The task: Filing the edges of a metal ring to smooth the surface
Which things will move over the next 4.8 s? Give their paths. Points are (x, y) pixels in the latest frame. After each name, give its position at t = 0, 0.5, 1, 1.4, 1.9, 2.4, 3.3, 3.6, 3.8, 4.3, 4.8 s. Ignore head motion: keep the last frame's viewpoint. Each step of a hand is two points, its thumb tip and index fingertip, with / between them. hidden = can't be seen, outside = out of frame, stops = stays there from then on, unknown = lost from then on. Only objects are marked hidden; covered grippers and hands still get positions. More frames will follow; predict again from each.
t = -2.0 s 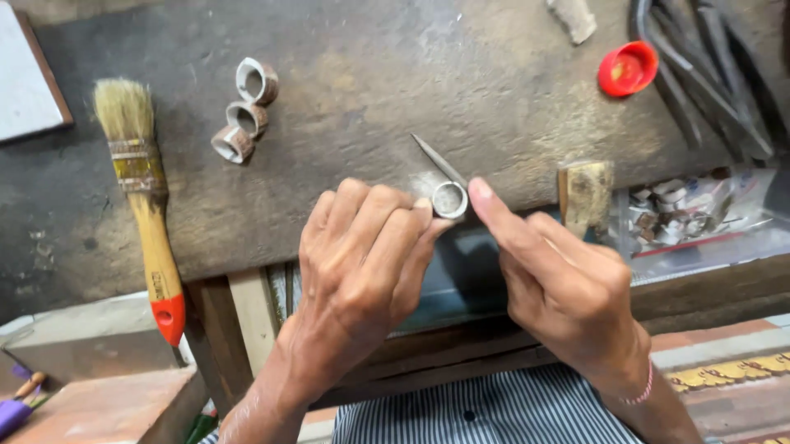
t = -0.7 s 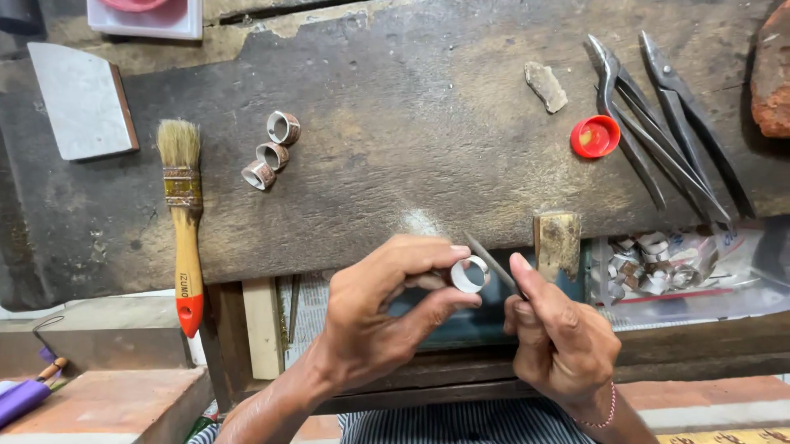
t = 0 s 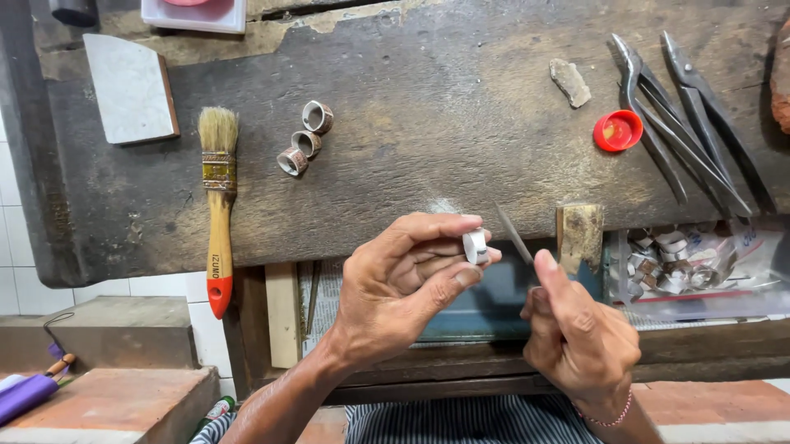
small pointed metal file: (516, 237) (467, 213) (464, 211) (463, 209) (462, 211) (465, 215) (490, 226) (476, 230) (476, 229) (463, 218) (473, 231)
left hand: (471, 282)/(472, 228) (472, 288)/(470, 232) (467, 280)/(466, 233) (466, 276)/(467, 234) (471, 276)/(466, 229) (475, 278)/(469, 233) (471, 257)/(450, 228) (473, 253)/(455, 228) (471, 252)/(456, 229) (465, 242)/(456, 237) (469, 246)/(459, 238)
right hand: (541, 293)/(550, 262) (508, 294)/(506, 252) (507, 288)/(503, 250) (507, 286)/(505, 250) (506, 282)/(506, 249) (506, 284)/(507, 250) (526, 291)/(518, 251) (521, 293)/(506, 252) (516, 292)/(506, 254) (511, 277)/(492, 242) (524, 295)/(507, 256)

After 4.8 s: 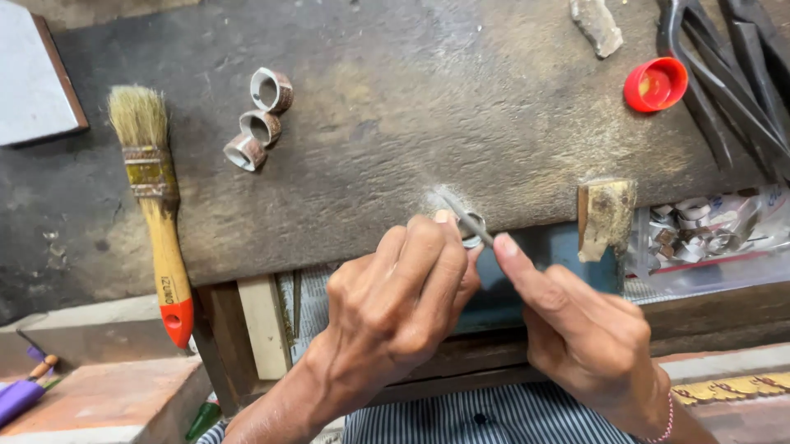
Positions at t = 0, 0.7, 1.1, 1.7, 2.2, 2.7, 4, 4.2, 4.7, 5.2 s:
small pointed metal file: (468, 218) (476, 201) (473, 230) (465, 232) (475, 228) (470, 230) (433, 194) (469, 237) stops
left hand: (468, 247)/(454, 234) (467, 256)/(446, 230) (467, 253)/(442, 222) (455, 255)/(441, 238) (453, 248)/(444, 249) (459, 251)/(447, 242) (453, 249)/(446, 240) (462, 251)/(447, 239) (457, 250)/(447, 246) (455, 244)/(447, 246)
right hand: (533, 290)/(510, 247) (527, 277)/(514, 229) (532, 288)/(512, 254) (527, 296)/(506, 259) (543, 290)/(514, 254) (536, 294)/(508, 255) (509, 260)/(481, 222) (539, 299)/(511, 265) stops

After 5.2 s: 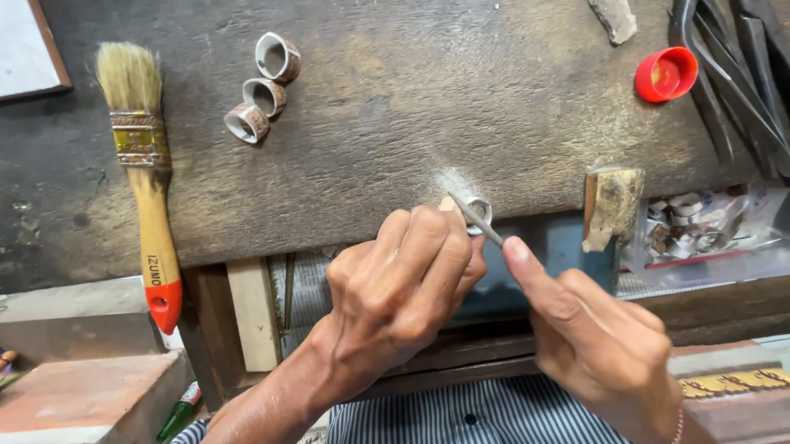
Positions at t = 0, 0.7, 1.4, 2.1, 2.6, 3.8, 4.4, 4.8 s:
small pointed metal file: (476, 220) (464, 163) (479, 215) (458, 158) (478, 179) (457, 164) (496, 183) (489, 193)
left hand: (469, 223)/(458, 226) (469, 228)/(458, 236) (466, 226)/(458, 260) (471, 221)/(460, 242) (471, 220)/(461, 244) (466, 227)/(458, 254) (473, 221)/(461, 245) (469, 219)/(463, 243)
right hand: (543, 280)/(516, 248) (533, 250)/(509, 197) (543, 280)/(518, 242) (524, 241)/(505, 189) (543, 267)/(519, 214) (527, 235)/(497, 195) (560, 264)/(532, 219) (558, 274)/(531, 229)

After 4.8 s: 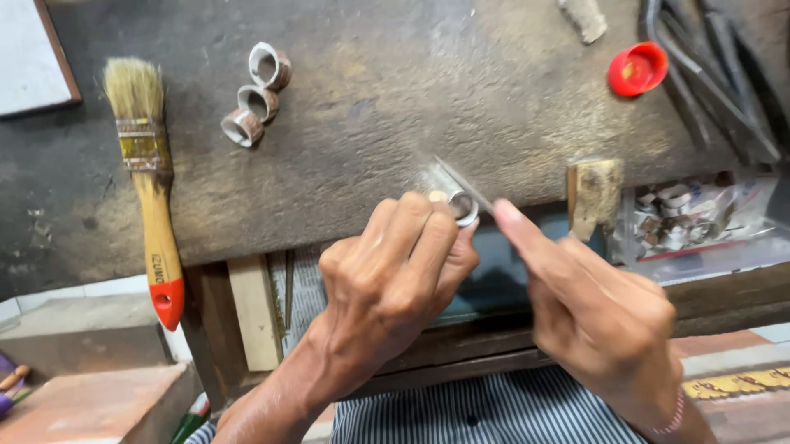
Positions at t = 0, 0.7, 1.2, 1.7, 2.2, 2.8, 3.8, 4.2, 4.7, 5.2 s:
plain silver ring: (463, 207) (457, 208) (456, 209) (459, 205) (460, 207) (496, 241) (490, 239) (492, 246) (481, 237) (436, 195)
small pointed metal file: (467, 185) (435, 172) (429, 167) (436, 161) (485, 152) (521, 218) (504, 222) (510, 216) (470, 181) (465, 172)
left hand: (446, 209)/(443, 233) (440, 210)/(444, 233) (448, 212)/(443, 232) (449, 208)/(439, 234) (456, 217)/(443, 219) (487, 260)/(497, 217) (493, 275)/(486, 222) (498, 277)/(491, 226) (489, 263)/(466, 222) (457, 226)/(419, 170)
right hand: (536, 259)/(508, 218) (508, 244)/(476, 198) (499, 235)/(471, 192) (511, 227)/(481, 186) (534, 230)/(524, 184) (520, 256)/(521, 248) (517, 256)/(516, 242) (520, 247)/(512, 233) (507, 238)/(513, 187) (510, 236)/(496, 197)

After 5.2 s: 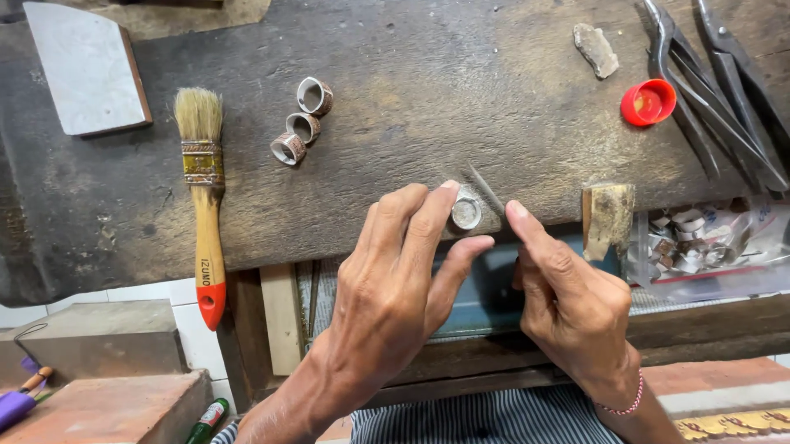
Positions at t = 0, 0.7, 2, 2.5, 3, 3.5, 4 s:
plain silver ring: (465, 212) (459, 217) (484, 204) (472, 208) stops
small pointed metal file: (489, 192) (499, 198) (507, 215) (489, 230) (492, 229) (493, 230) (485, 221)
left hand: (483, 240)/(451, 189) (471, 232)/(447, 211) (502, 229)/(473, 202) (487, 228)/(460, 200) (482, 225)/(460, 201) stops
right hand: (530, 253)/(518, 217) (535, 273)/(528, 238) (543, 278)/(537, 240) (536, 291)/(530, 251) (556, 282)/(530, 251) (559, 287)/(533, 252) (537, 290)/(524, 246)

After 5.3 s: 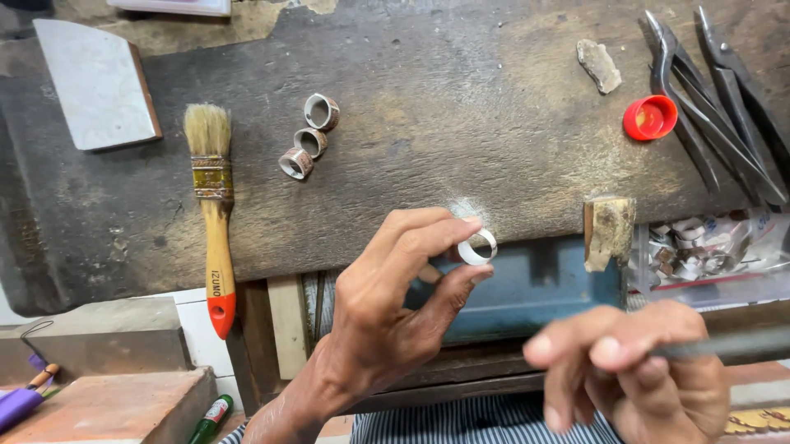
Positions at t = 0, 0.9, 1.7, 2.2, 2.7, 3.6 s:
plain silver ring: (476, 247) (481, 242) (448, 236) (463, 236) (456, 235) (446, 229)
small pointed metal file: (716, 345) (575, 250) (474, 217) (470, 214) (472, 216) (472, 220)
left hand: (481, 269)/(471, 230) (480, 273)/(477, 222) (463, 265)/(447, 209) (454, 243)/(460, 220) (469, 265)/(444, 244) (460, 257)/(440, 210)
right hand: (644, 368)/(600, 361) (564, 289)/(553, 278) (523, 273)/(506, 239) (517, 271)/(503, 237) (515, 273)/(504, 236) (522, 268)/(501, 236)

